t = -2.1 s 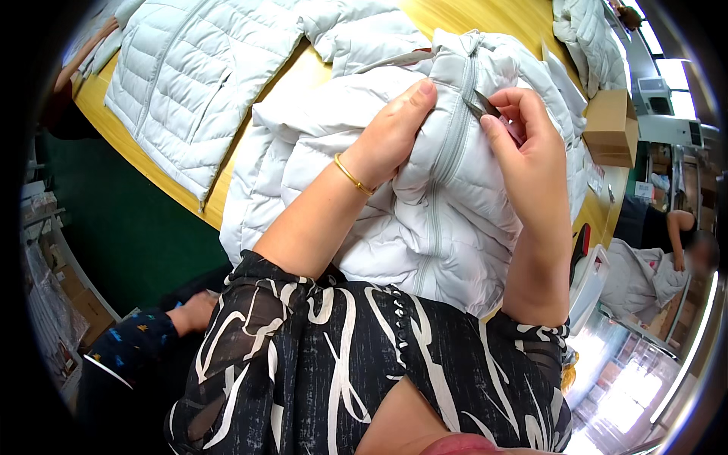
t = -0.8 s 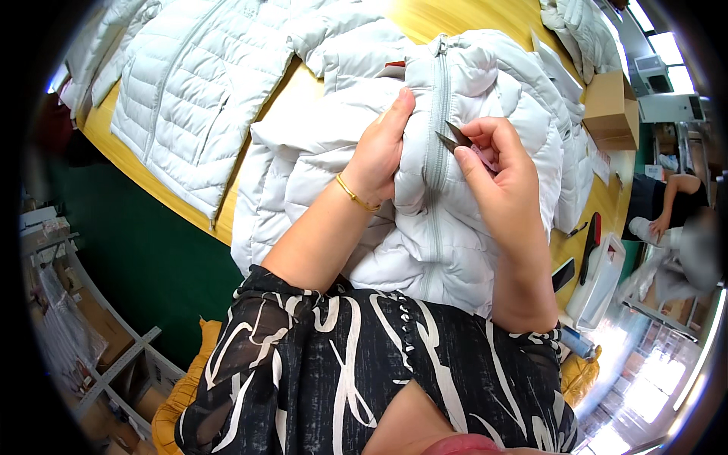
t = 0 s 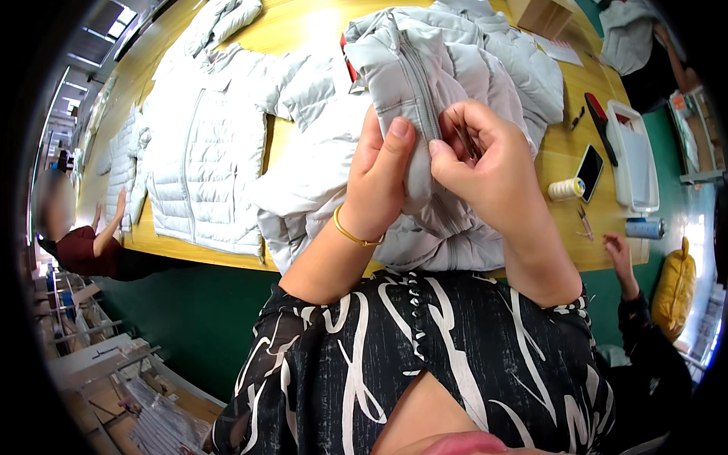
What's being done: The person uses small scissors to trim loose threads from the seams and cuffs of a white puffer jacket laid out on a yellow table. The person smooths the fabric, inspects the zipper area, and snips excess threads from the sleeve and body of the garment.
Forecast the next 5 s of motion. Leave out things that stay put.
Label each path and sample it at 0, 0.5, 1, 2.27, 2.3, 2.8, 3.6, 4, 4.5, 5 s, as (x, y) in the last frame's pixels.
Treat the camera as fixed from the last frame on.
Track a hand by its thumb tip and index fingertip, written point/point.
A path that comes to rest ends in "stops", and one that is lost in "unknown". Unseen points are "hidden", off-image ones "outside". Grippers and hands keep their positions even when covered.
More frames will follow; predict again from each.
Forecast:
white puffer jacket: (421, 165) (441, 185) (449, 174) (423, 170) (422, 170) (424, 174) (417, 176) (396, 182) (393, 187) (393, 179)
small pink thread snips: (469, 142) (521, 159) (508, 149) (466, 177) (466, 177) (462, 176) (452, 169) (399, 156) (392, 149) (393, 143)
left hand: (403, 121)/(415, 92) (426, 125)/(445, 96) (436, 119)/(449, 94) (404, 109)/(429, 91) (403, 109)/(428, 91) (396, 107)/(426, 90) (389, 111)/(428, 105) (354, 121)/(399, 113) (334, 127)/(371, 111) (356, 134)/(357, 108)
right hand: (431, 148)/(448, 142) (464, 165)/(477, 157) (466, 147)/(476, 142) (462, 191)/(463, 148) (462, 191)/(463, 148) (460, 192)/(458, 150) (452, 186)/(451, 141) (402, 169)/(394, 139) (394, 162)/(385, 136) (393, 154)/(386, 128)

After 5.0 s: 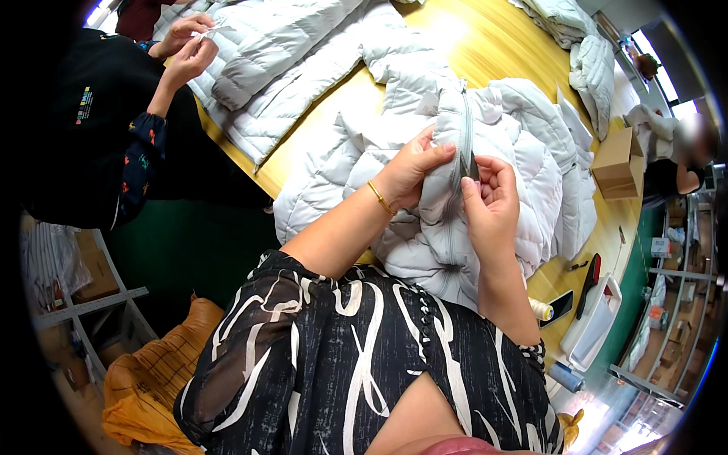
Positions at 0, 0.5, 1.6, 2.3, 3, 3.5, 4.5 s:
small pink thread snips: (471, 174) (474, 173) (476, 171) (477, 169) (478, 168) (482, 172) (484, 183)
right hand: (465, 181)/(475, 160) (468, 181)/(478, 161) (470, 178)/(480, 158) (472, 174)/(482, 154) (475, 177)/(483, 156) (477, 181)/(485, 162) (479, 186)/(487, 165)

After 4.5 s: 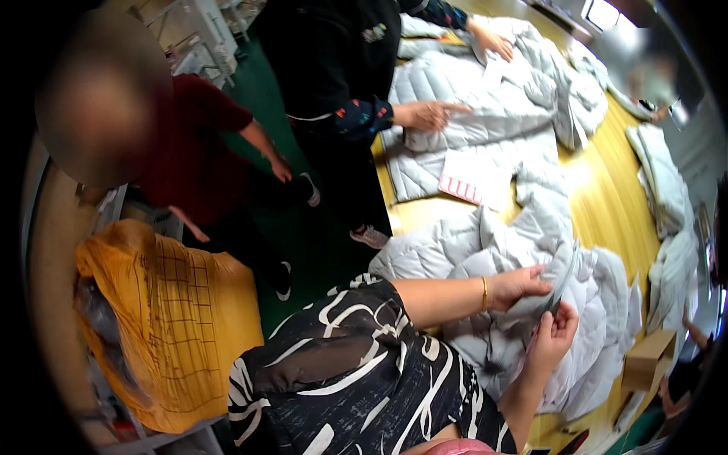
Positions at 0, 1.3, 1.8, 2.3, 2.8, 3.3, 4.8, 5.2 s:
white puffer jacket: (523, 309) (533, 312) (531, 311) (556, 312) (558, 304) (536, 310) (605, 329) (562, 313)
small pink thread snips: (551, 313) (548, 310) (548, 312) (544, 311) (540, 308) (560, 332) hidden (644, 362)
left hand: (550, 286)/(560, 272) (551, 290)/(560, 279) (552, 290)/(560, 280) (545, 287)/(552, 284) (543, 286)/(547, 283) (549, 289)/(559, 284) (620, 280)/(635, 247) (562, 305)/(582, 281)
right hand: (546, 313)/(559, 301) (543, 314)/(556, 304) (543, 316)/(556, 305) (537, 312)/(550, 303) (535, 311)/(547, 302) (567, 329)/(582, 321) unknown

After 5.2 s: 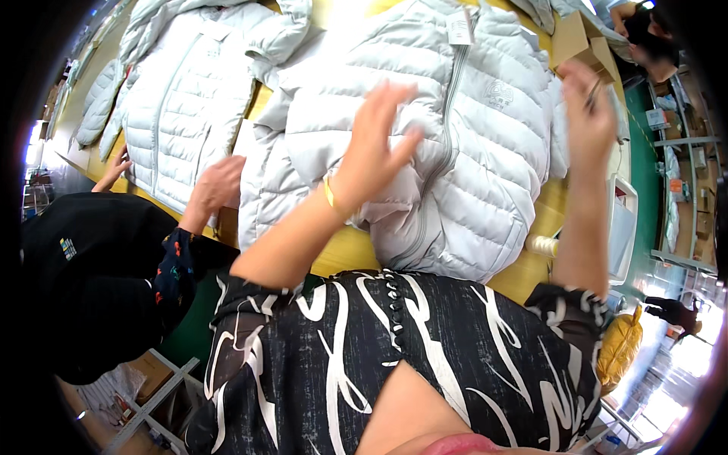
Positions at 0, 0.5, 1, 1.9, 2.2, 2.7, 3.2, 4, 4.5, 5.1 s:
white puffer jacket: (427, 142) (421, 169) (419, 176) (422, 156) (424, 160) (423, 171) (415, 179) (419, 192) (416, 177) (408, 158)
small pink thread snips: (593, 96) (540, 203) (529, 172) (506, 116) (497, 108) (518, 187) (527, 259) (568, 220) (560, 217) (551, 214)
left hand: (416, 136)/(408, 92) (367, 222)/(370, 195) (333, 222)/(345, 202) (409, 137)/(396, 89) (414, 139)/(401, 88) (318, 206)/(318, 202) (328, 221)/(312, 208) (286, 201)/(288, 198) (247, 207)/(259, 190) (278, 228)/(259, 216)
right hand: (569, 81)/(567, 66) (525, 189)/(530, 186) (552, 183)/(550, 185) (506, 91)/(503, 77) (488, 106)/(478, 101) (531, 155)/(527, 136) (510, 248)/(524, 232) (558, 201)/(553, 198) (558, 193)/(554, 189) (543, 201)/(549, 195)

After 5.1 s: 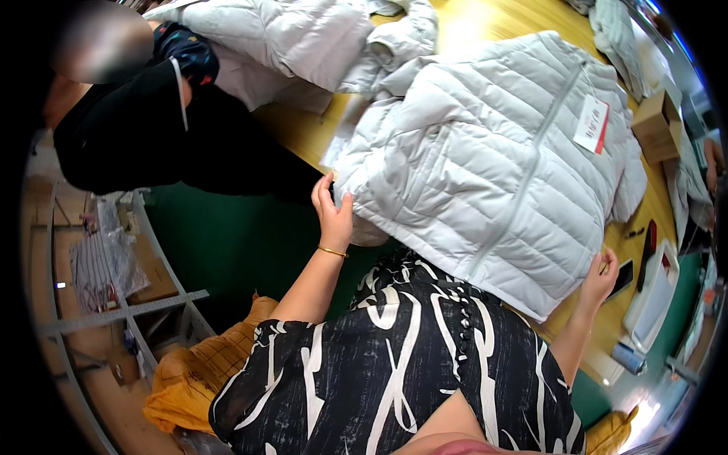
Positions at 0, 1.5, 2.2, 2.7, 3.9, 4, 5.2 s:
white puffer jacket: (500, 171) (488, 180) (483, 193) (483, 192) (487, 173) (487, 173) (500, 191)
small pink thread snips: (604, 268) (535, 171) (551, 160) (533, 196) (531, 204) (532, 204) (561, 128)
left hand: (350, 196)/(335, 177) (492, 255)/(507, 225) (470, 220)/(483, 197) (390, 165)/(394, 153) (389, 181)/(392, 179) (389, 181)/(391, 179) (531, 110)/(537, 84)
right hand: (600, 254)/(606, 250) (525, 149)/(515, 138) (548, 138)/(538, 121) (532, 175)/(522, 162) (529, 182)/(522, 170) (530, 182)/(522, 170) (559, 108)/(554, 92)

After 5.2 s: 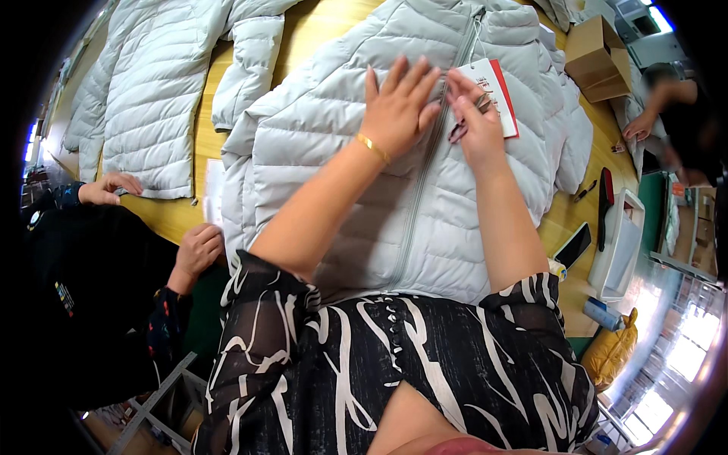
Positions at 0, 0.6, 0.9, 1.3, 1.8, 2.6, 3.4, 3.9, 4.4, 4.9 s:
white puffer jacket: (415, 165) (415, 165) (415, 165) (415, 165) (415, 165) (415, 165) (415, 165) (415, 165) (431, 158) (425, 160)
small pink thread snips: (470, 117) (512, 114) (509, 116) (503, 120) (501, 120) (501, 124) (499, 124) (499, 127) (508, 118) (508, 53)
left hand: (432, 105)/(433, 72) (395, 76)/(388, 47) (396, 78)/(390, 48) (394, 80)/(388, 51) (415, 67)/(414, 36) unknown
right hand: (465, 95)/(455, 75) (513, 90)/(509, 71) (508, 92)/(504, 74) (502, 97)/(497, 78) (497, 101)/(493, 77) (499, 103)/(496, 83) (497, 110)/(495, 87) (497, 111)/(494, 89) (505, 107)/(501, 83) (493, 28)/(488, 38)

